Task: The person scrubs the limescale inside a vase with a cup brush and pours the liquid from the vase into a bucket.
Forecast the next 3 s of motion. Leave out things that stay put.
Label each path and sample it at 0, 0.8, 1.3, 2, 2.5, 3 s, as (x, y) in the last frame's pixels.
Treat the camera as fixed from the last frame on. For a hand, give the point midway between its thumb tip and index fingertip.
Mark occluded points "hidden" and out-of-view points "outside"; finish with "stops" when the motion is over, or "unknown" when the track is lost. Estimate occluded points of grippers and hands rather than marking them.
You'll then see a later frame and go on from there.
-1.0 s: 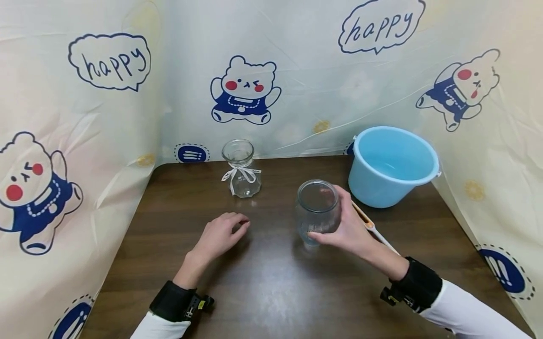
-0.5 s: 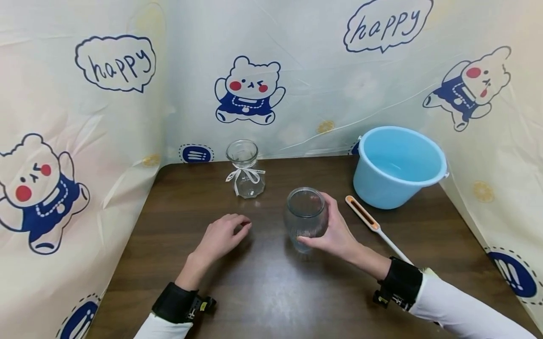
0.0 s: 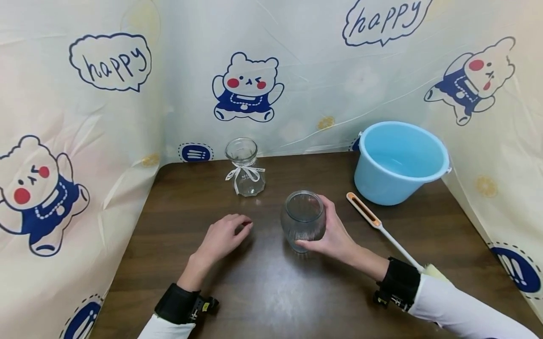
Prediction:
ribbed grey glass vase: (303, 220) (304, 222) (304, 218) (302, 190) (301, 169) (300, 159)
left hand: (244, 226) (255, 232) (259, 235) (255, 231) (251, 232) (249, 232)
right hand: (298, 219) (302, 223) (301, 220) (301, 190) (299, 167) (298, 157)

